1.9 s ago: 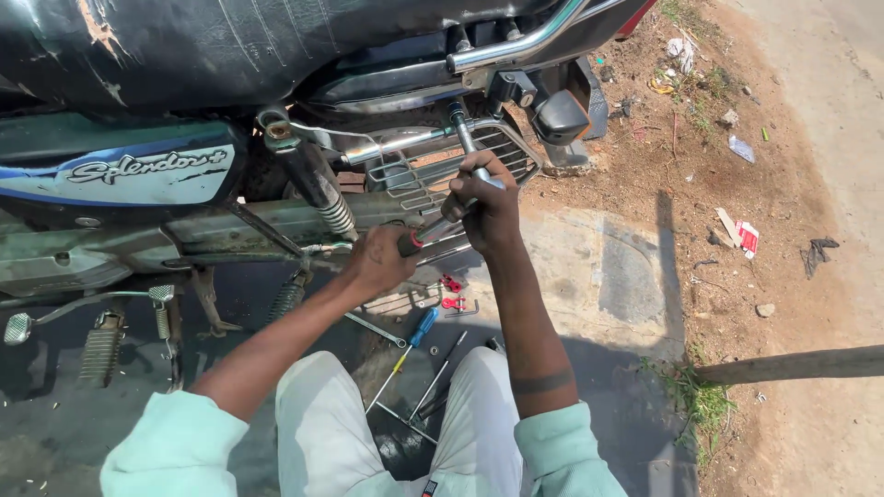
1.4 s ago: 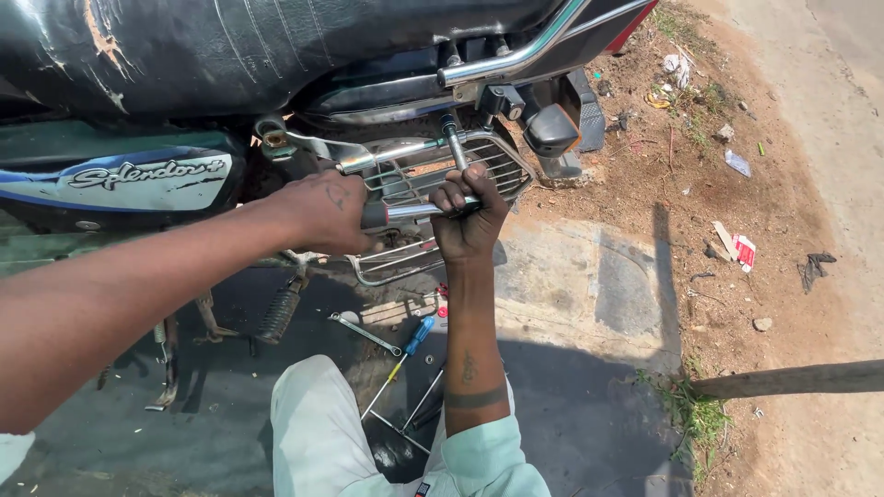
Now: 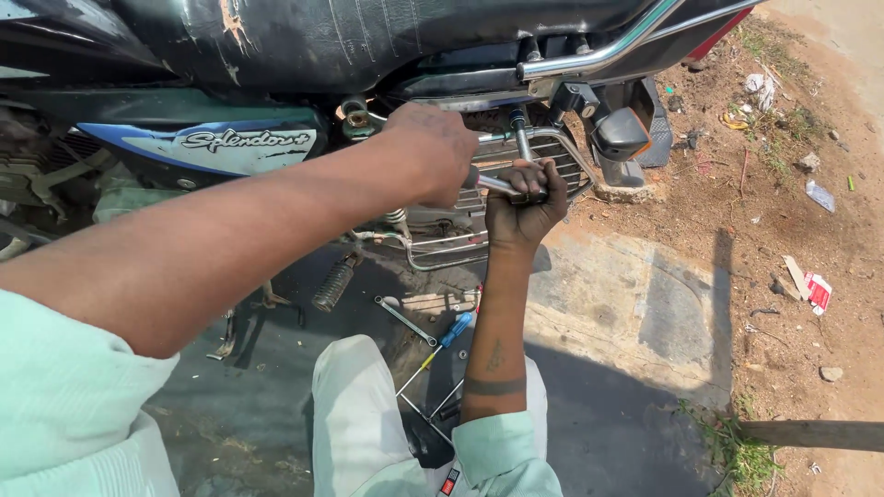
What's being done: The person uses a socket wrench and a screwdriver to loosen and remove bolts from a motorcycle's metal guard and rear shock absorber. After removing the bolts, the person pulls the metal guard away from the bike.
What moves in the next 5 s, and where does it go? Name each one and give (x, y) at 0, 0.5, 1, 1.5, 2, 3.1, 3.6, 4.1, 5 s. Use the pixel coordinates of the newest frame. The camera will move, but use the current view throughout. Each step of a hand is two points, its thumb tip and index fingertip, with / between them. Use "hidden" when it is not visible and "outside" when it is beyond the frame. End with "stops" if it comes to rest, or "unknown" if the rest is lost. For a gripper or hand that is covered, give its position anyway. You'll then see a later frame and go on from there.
socket wrench with red and black handle: (486, 181) (462, 198) (522, 199) (461, 175) (461, 188) (492, 170) (545, 191) (492, 205) (505, 213)
left hand: (438, 187)/(444, 160) (418, 223)/(415, 203) (551, 241)/(540, 243) (420, 188)/(409, 163) (430, 217)/(416, 195) (433, 173)/(440, 136) (669, 252)/(662, 237) (385, 124)/(353, 117) (392, 130)/(380, 94)
right hand: (550, 165)/(548, 166) (530, 166)/(532, 166) (508, 203)/(515, 190) (532, 154)/(525, 147) (518, 164)/(530, 153) (552, 150)/(555, 140) (539, 199)/(547, 179) (516, 163)/(523, 142) (516, 171)/(527, 134)

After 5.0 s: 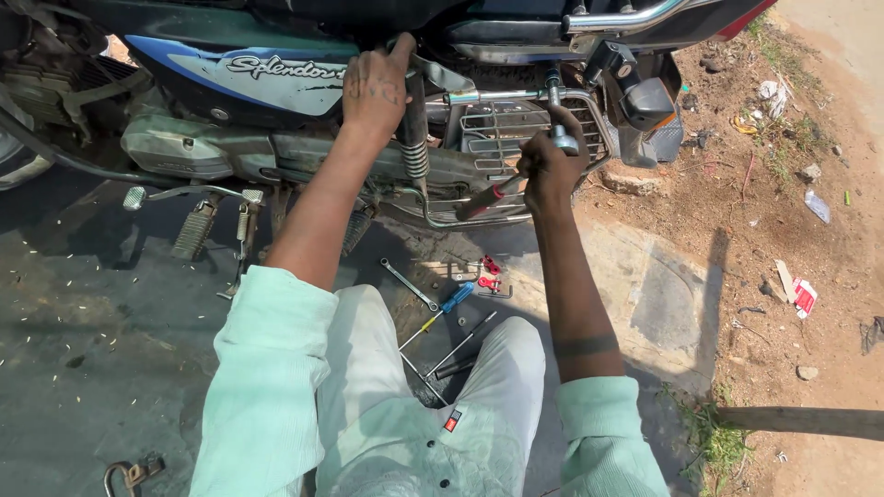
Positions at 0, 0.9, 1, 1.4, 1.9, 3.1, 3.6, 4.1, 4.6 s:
socket wrench with red and black handle: (511, 184) (489, 175) (476, 156) (643, 141) (485, 149) (647, 146) (513, 168) (583, 172) (624, 163)
chrome metal grille guard: (493, 148) (493, 148) (493, 148) (493, 148) (493, 148) (519, 149) (506, 152) (506, 156) (498, 157)
left hand: (410, 91)/(404, 53) (401, 92)/(402, 56) (401, 93)/(401, 57) (404, 91)/(403, 56) (403, 86)/(401, 53) (533, 107)/(530, 75) (528, 98)/(524, 81) stops
right hand: (527, 143)/(542, 108) (525, 139)/(541, 108) (530, 134)/(550, 108) (553, 153)/(544, 131) (524, 138)/(547, 110) (555, 149)/(553, 109) (530, 140)/(556, 108) (539, 159)/(539, 123) (545, 155)/(551, 106)

